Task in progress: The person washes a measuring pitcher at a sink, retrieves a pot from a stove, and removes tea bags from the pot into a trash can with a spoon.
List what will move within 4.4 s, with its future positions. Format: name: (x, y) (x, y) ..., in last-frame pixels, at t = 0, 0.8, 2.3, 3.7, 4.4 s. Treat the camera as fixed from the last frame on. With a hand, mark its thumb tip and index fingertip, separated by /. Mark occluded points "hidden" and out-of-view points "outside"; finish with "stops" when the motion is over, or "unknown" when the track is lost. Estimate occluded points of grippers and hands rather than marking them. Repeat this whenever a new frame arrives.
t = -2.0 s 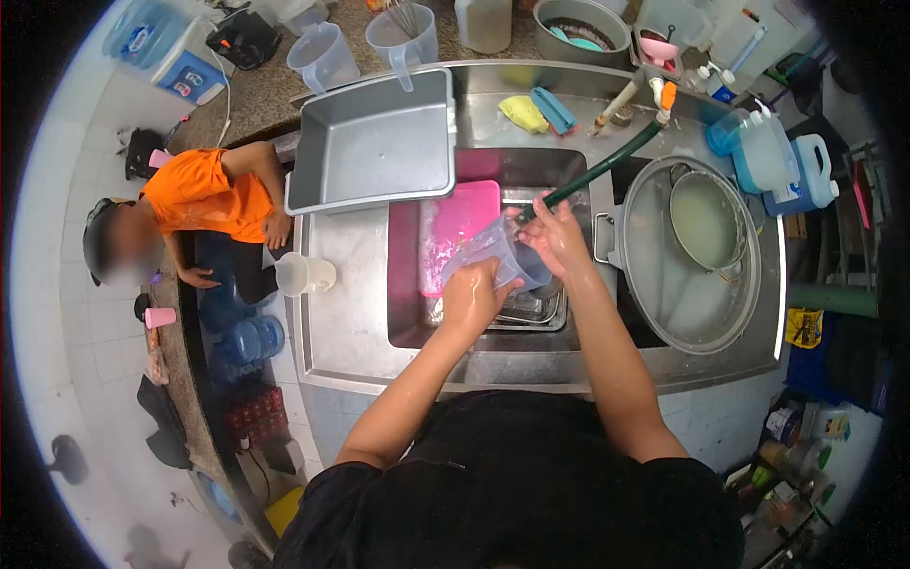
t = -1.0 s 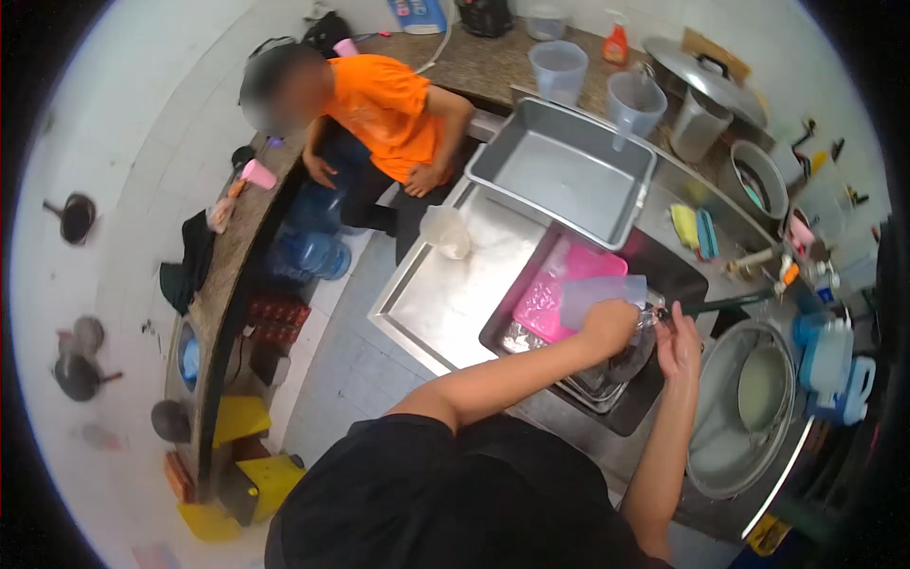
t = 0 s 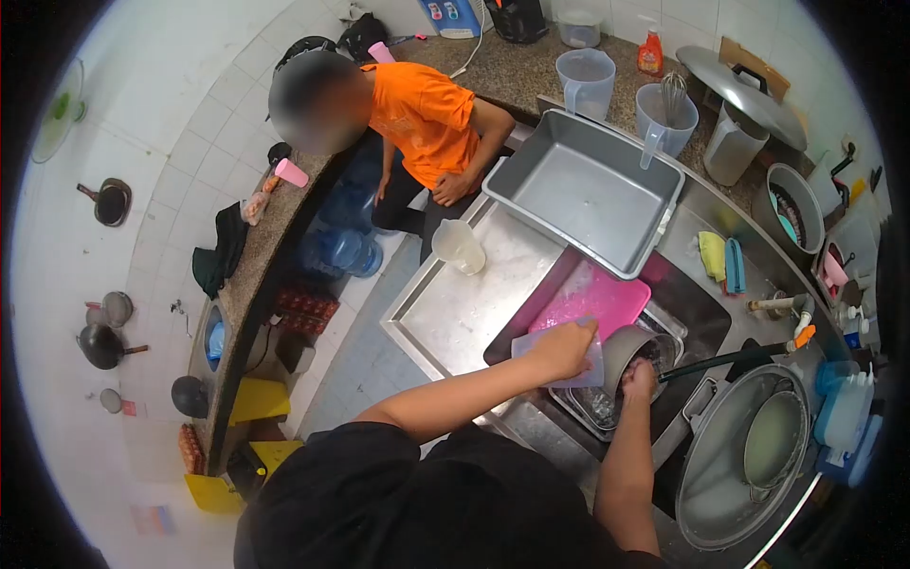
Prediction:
clear plastic measuring pitcher: (560, 357) (568, 355) (623, 351) (584, 392) (611, 404)
left hand: (588, 365)/(589, 331) (594, 369)/(572, 358) (625, 363)/(632, 318) (604, 392)/(607, 359) (629, 434)/(628, 416)
right hand: (634, 365)/(639, 360) (641, 373)/(654, 364) (666, 328)/(664, 335) (656, 368)/(660, 361) (644, 405)/(640, 396)

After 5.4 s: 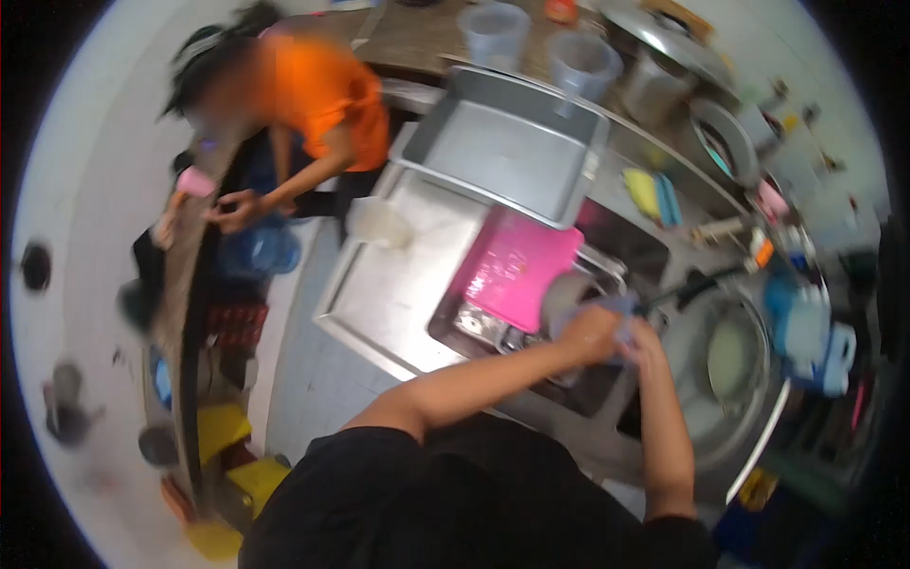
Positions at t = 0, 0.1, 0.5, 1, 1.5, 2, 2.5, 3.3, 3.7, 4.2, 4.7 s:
clear plastic measuring pitcher: (604, 324) (616, 329) (611, 346) (605, 319) (597, 334) (598, 329) (568, 358) (598, 287) (589, 285) (587, 274) (568, 267)
left hand: (618, 348)/(610, 335) (621, 345)/(612, 329) (612, 356)/(602, 337) (594, 339)/(583, 327) (585, 350)/(574, 336) (602, 346)/(587, 333) (576, 307)/(578, 316) (599, 282)/(571, 275) (579, 308)/(577, 290) (589, 297)/(592, 288) (573, 286)/(572, 284)
right hand: (617, 322)/(612, 322) (615, 323)/(612, 323) (599, 339)/(596, 334) (575, 346)/(576, 345) (569, 357)/(566, 352) (600, 319)/(594, 320) (608, 279)/(601, 280) (616, 272)/(607, 276) (593, 285)/(590, 277) (562, 277)/(560, 283) (578, 271)/(576, 266)

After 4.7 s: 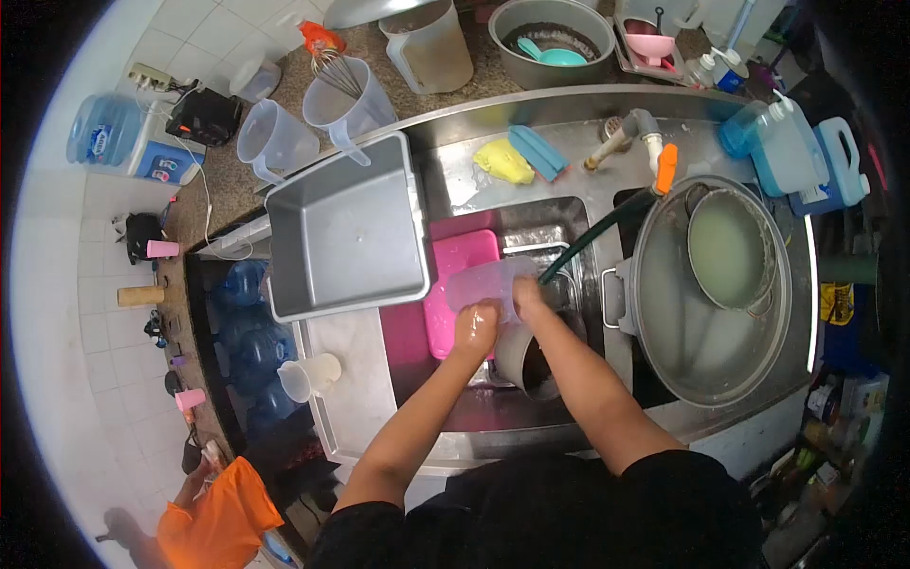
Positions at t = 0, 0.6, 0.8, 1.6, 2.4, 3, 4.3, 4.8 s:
clear plastic measuring pitcher: (488, 289) (466, 316) (465, 318) (442, 345) (441, 372) (439, 379) outside outside
left hand: (496, 313)/(495, 311) (506, 321)/(491, 308) (504, 319)/(490, 307) (491, 316)/(483, 310) (488, 361)/(480, 353) (526, 395)/(523, 391) outside outside
right hand: (506, 278)/(503, 272) (537, 291)/(533, 282) (536, 279)/(538, 263) (509, 295)/(509, 305) (531, 313)/(525, 312) (530, 401)/(522, 383) outside outside

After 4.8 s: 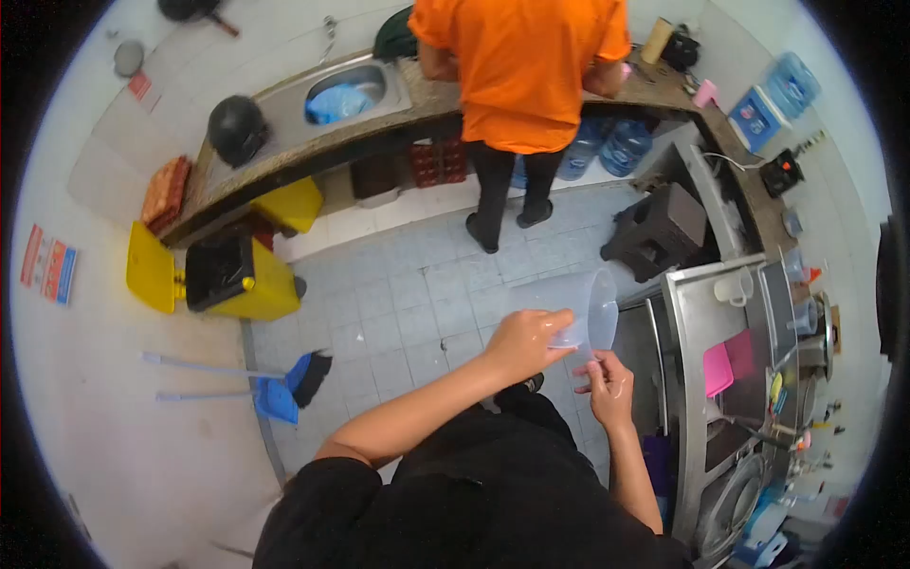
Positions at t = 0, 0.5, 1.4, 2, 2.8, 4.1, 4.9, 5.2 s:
clear plastic measuring pitcher: (566, 313) (754, 400) (457, 210) (361, 85) (429, 52) hidden hidden hidden
left hand: (572, 353)/(570, 324) (566, 351)/(578, 317) (444, 254)/(437, 243) (340, 104)/(349, 110) (403, 66)/(400, 68) (406, 318)/(431, 307) outside outside
right hand: (592, 364)/(598, 346) (736, 429)/(734, 411) (475, 233)/(485, 225) (502, 227)/(512, 233) (480, 199)/(483, 206) unknown

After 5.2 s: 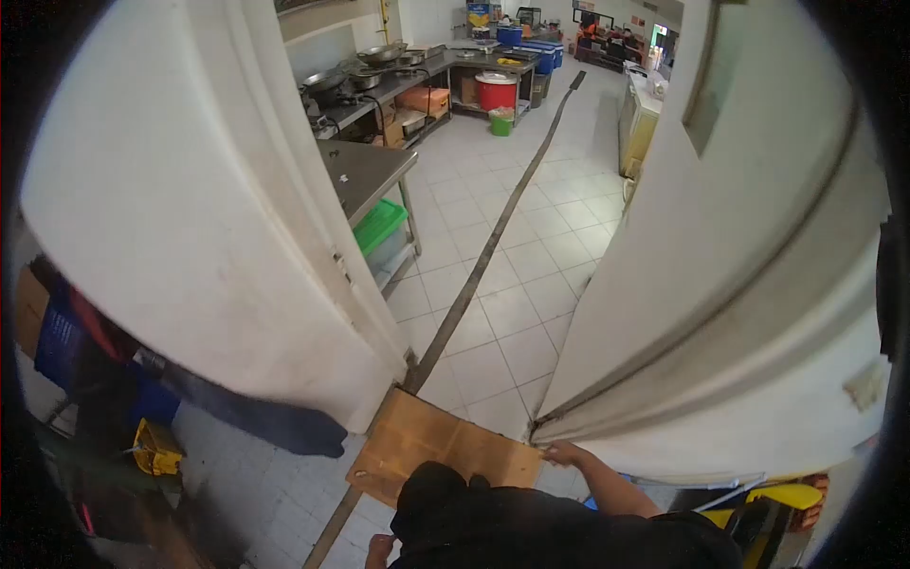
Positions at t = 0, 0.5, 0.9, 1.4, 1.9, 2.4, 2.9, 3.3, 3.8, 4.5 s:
steel saucepan with orange handle: hidden hidden (268, 170) (268, 170) (267, 167) (282, 153) (340, 131) (423, 166) (478, 319) outside
left hand: (388, 528)/(389, 531) (395, 302)/(396, 307) (413, 160)/(416, 163) (302, 126)/(308, 135) (292, 138)/(299, 133) (308, 128)/(315, 125) (385, 102)/(395, 99) (477, 134)/(487, 129) (533, 250)/(535, 239) (588, 524)/(581, 508)
right hand: (542, 457)/(547, 459) (497, 300)/(501, 300) (508, 214)/(511, 218) (459, 142)/(460, 145) (428, 140)/(429, 144) (391, 136)/(392, 138) (361, 139)/(360, 142) (408, 183)/(406, 188) (446, 258)/(440, 253) (427, 557)/(427, 556)

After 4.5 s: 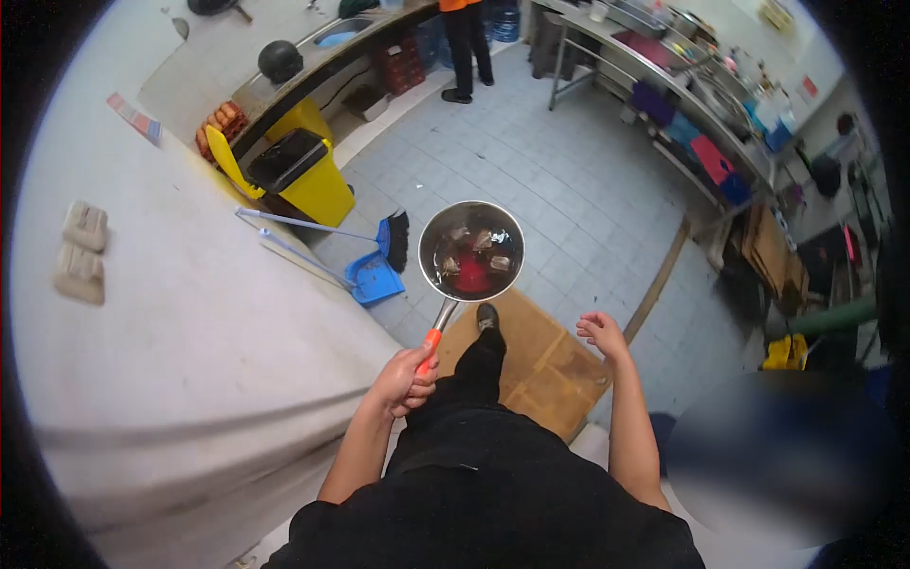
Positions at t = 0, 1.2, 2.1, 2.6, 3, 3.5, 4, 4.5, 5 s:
steel saucepan with orange handle: (471, 252) (412, 20) outside (638, 22) (706, 81) (770, 179) (801, 282) (806, 374) (797, 446)
left hand: (429, 341)/(430, 366) (403, 33)/(408, 36) outside outside (682, 41)/(676, 34) (759, 129)/(752, 123) (805, 232)/(801, 225) (823, 325)/(821, 317) (823, 400)/(825, 393)
right hand: (584, 323)/(582, 323) (543, 70)/(545, 75) (585, 134)/(582, 140) (638, 111)/(636, 112) (608, 150)/(608, 158) (635, 192)/(631, 189) (789, 301)/(786, 305) (793, 376)/(787, 388) unknown

